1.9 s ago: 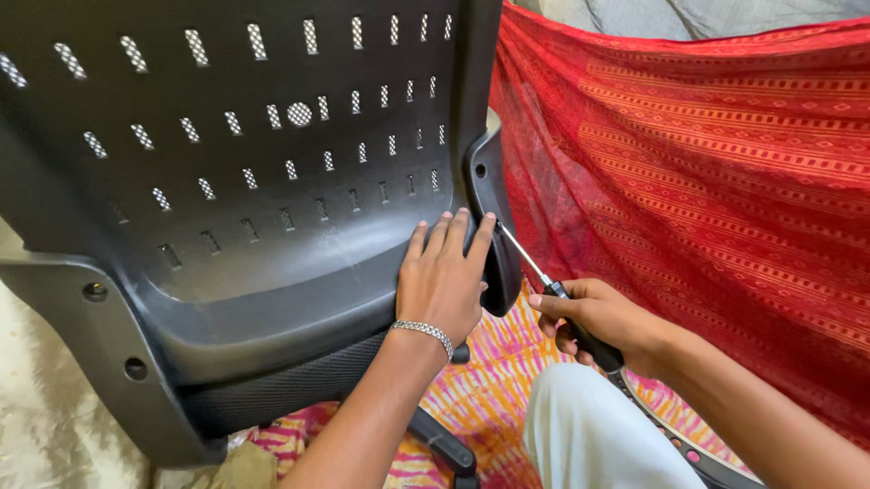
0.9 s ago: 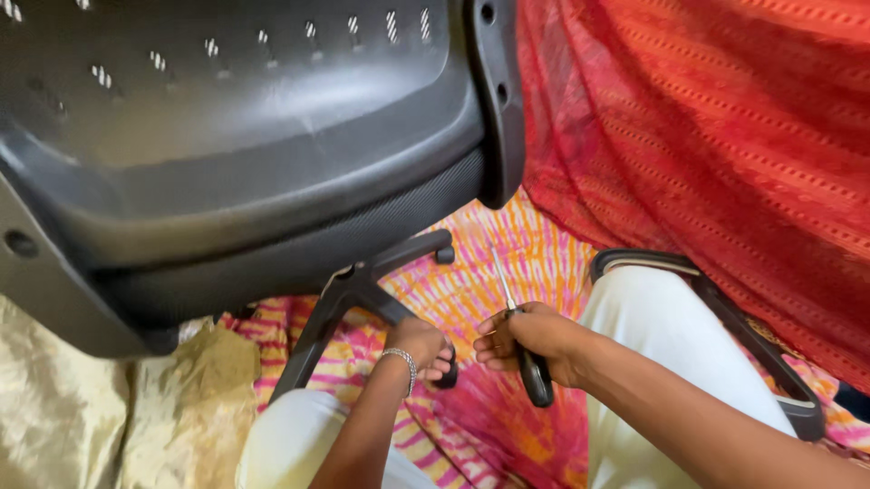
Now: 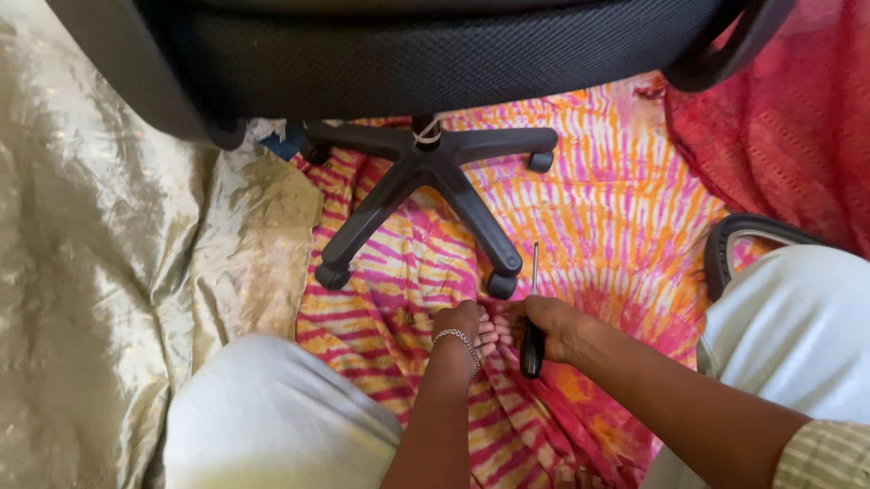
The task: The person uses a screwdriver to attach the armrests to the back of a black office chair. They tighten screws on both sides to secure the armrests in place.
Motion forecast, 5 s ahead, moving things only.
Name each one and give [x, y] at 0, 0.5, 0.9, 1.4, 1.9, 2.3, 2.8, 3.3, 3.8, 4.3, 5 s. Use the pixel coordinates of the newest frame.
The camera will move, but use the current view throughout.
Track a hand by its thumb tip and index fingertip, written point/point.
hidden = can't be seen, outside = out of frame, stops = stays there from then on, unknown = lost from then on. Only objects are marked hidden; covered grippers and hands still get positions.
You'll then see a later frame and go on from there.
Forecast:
black-handled screwdriver: [533, 312] [524, 308] [485, 319] [475, 302] [555, 222] [724, 189] outside outside outside outside outside
black office chair: [408, 75] [408, 75] [408, 75] [408, 75] [408, 75] [408, 75] [408, 75] outside outside outside outside
left hand: [478, 308]/[487, 319] [399, 322]/[396, 323] [379, 321]/[372, 316] [394, 316]/[393, 314] [493, 228]/[493, 228] [613, 186]/[612, 189] outside/[735, 17] outside outside outside outside
right hand: [510, 306]/[500, 309] [507, 305]/[493, 308] [472, 323]/[457, 321] [453, 310]/[446, 303] [507, 227]/[504, 230] [640, 192]/[637, 204] outside outside outside outside outside

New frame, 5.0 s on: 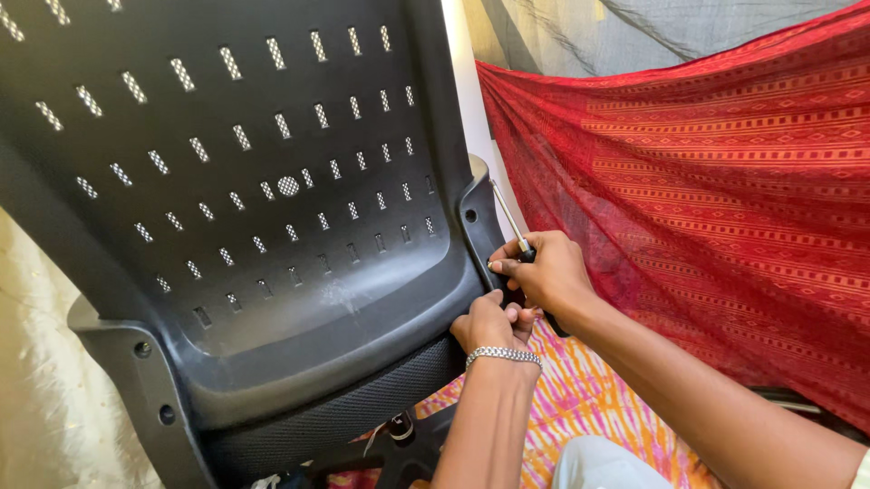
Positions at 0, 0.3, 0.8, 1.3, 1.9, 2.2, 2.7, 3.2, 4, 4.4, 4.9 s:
black-handled screwdriver: [527, 254] [524, 245] [533, 251] [546, 278] [539, 285] [542, 272] [542, 276] [546, 261] [557, 257] [556, 248] [549, 261]
black office chair: [285, 272] [283, 260] [288, 269] [303, 254] [309, 253] stops
left hand: [497, 288]/[504, 290] [497, 285]/[500, 287] [494, 271]/[507, 282] [490, 260]/[501, 279] [492, 260]/[508, 278] [493, 255]/[508, 275] [496, 257]/[511, 275] [497, 256]/[511, 273] [499, 257]/[506, 265] [499, 257]/[499, 269] [498, 256]/[502, 262]
right hand: [498, 265]/[499, 265] [496, 258]/[500, 256] [495, 257]/[507, 260] [552, 290]/[554, 267] [541, 309]/[548, 270] [553, 284]/[559, 262] [554, 295]/[561, 272] [570, 277]/[570, 250] [586, 249]/[611, 274] [590, 261]/[602, 234] [575, 277]/[587, 243]

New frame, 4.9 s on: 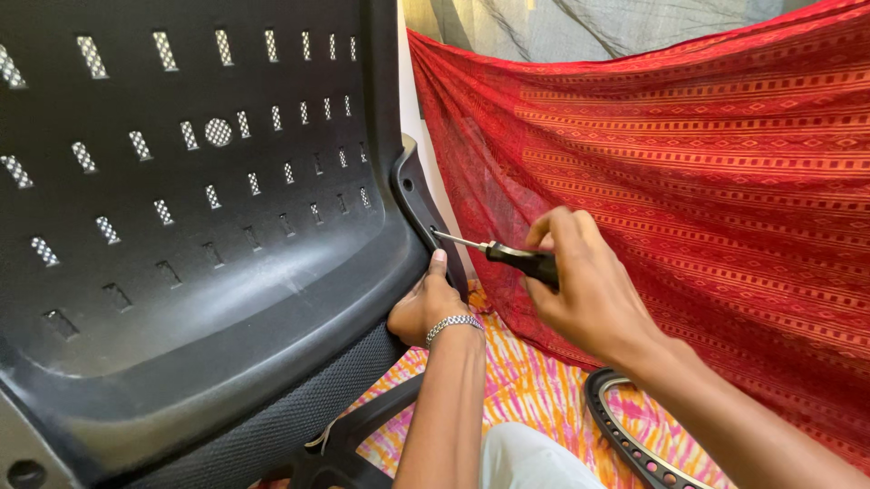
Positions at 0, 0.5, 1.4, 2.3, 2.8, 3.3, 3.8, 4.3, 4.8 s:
black office chair: [220, 244] [221, 244] [225, 249] [228, 245] [231, 245] [230, 240] [233, 235] [240, 245] [256, 232]
left hand: [438, 250]/[442, 257] [440, 250]/[447, 260] [387, 246]/[447, 256] [426, 265]/[447, 257] [426, 268]/[446, 260] [431, 267]/[448, 254] [434, 266]/[449, 252] [445, 268]/[450, 263] [456, 184]/[447, 154]
right hand: [524, 268]/[536, 234] [503, 295]/[520, 243] [496, 281]/[530, 228] [508, 261]/[516, 245] [501, 277]/[510, 255] [521, 237]/[513, 251] [513, 256]/[507, 230] [519, 249]/[512, 261] [513, 268]/[510, 263]

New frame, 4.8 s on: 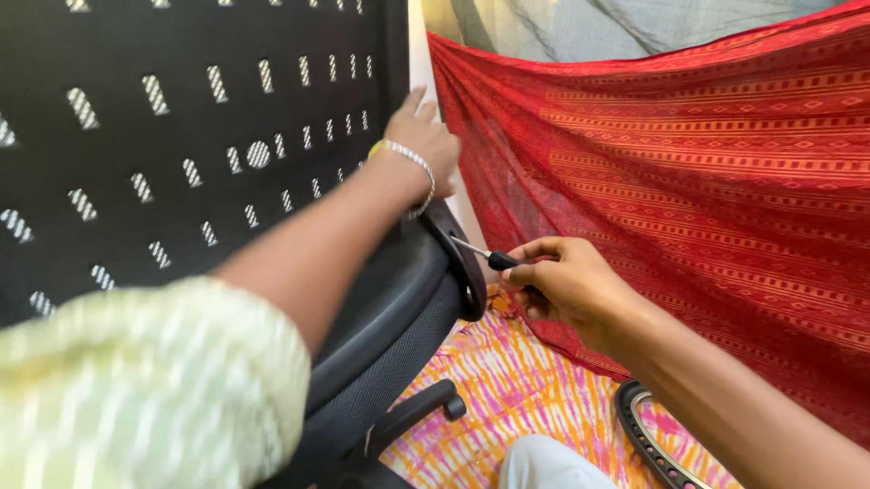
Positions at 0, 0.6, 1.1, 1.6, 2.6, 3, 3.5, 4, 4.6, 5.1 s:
black-handled screwdriver: [500, 261] [491, 261] [483, 266] [474, 272] [487, 276] [491, 263] [493, 275] [488, 264] [488, 261] [496, 258]
black office chair: [245, 238] [206, 195] [218, 174] [218, 180] [228, 199] [232, 207] [230, 198] [225, 198] [223, 200] [230, 181]
left hand: [449, 187]/[440, 156] [409, 196]/[416, 140] [421, 230]/[407, 174] [418, 225]/[405, 167] [415, 224]/[410, 170] [416, 222]/[416, 167] [417, 219]/[412, 164] [421, 218]/[418, 155] [422, 225]/[417, 160] [419, 231]/[423, 146]
right hand: [507, 272]/[504, 267] [507, 272]/[503, 257] [490, 284]/[506, 275] [487, 270]/[491, 277] [497, 262]/[486, 282] [506, 274]/[516, 262] [488, 275]/[486, 289] [502, 280]/[511, 265] [500, 273]/[506, 260] [510, 271]/[512, 259]

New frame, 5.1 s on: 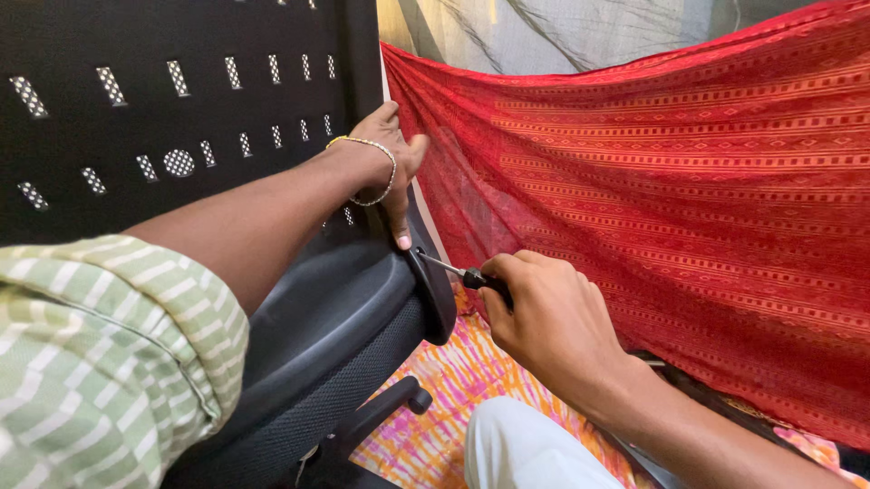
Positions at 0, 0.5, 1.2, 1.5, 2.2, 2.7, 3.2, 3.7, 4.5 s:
black-handled screwdriver: [473, 278] [469, 291] [473, 293] [480, 294] [481, 295] [486, 276] [475, 290] [473, 279] [475, 276]
black office chair: [204, 204] [198, 222] [212, 238] [215, 236] [215, 240] [212, 231] stops
left hand: [399, 249]/[403, 163] [394, 262]/[425, 139] [400, 262]/[422, 151] [400, 261]/[414, 158] [400, 261]/[415, 164] [402, 254]/[416, 156] [396, 258]/[414, 162] [398, 253]/[419, 154] [397, 254]/[415, 161]
right hand: [487, 292]/[489, 279] [487, 289]/[477, 297] [498, 296]/[501, 290] [495, 280]/[482, 297] [483, 312]/[489, 310] [507, 285]/[508, 268] [483, 295]/[478, 299] [491, 297]/[496, 286] [489, 290]/[492, 271]

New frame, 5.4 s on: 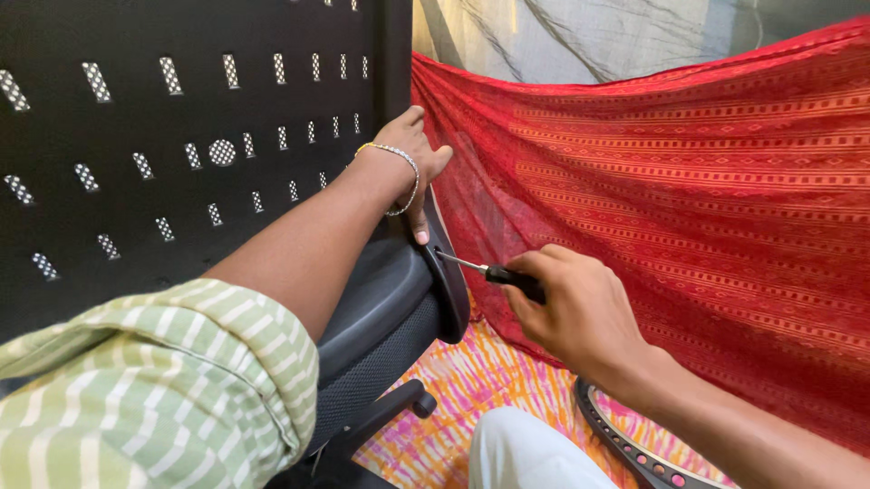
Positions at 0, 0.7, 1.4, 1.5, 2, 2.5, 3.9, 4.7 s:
black-handled screwdriver: [495, 274] [498, 289] [495, 292] [496, 289] [498, 283] [501, 293] [464, 284] [537, 453]
black office chair: [228, 228] [227, 232] [228, 241] [227, 240] [228, 239] [225, 243] [182, 321] [301, 373]
left hand: [412, 252]/[426, 162] [414, 250]/[424, 163] [414, 254]/[429, 163] [413, 254]/[429, 162] [416, 253]/[431, 162] [416, 249]/[435, 158] [420, 308]/[382, 266] [533, 467]/[525, 454]
right hand: [515, 293]/[513, 275] [499, 292]/[501, 303] [500, 288]/[497, 293] [502, 284]/[500, 291] [512, 294]/[516, 284] [509, 280]/[497, 300] [424, 294]/[445, 309] [524, 465]/[523, 479]

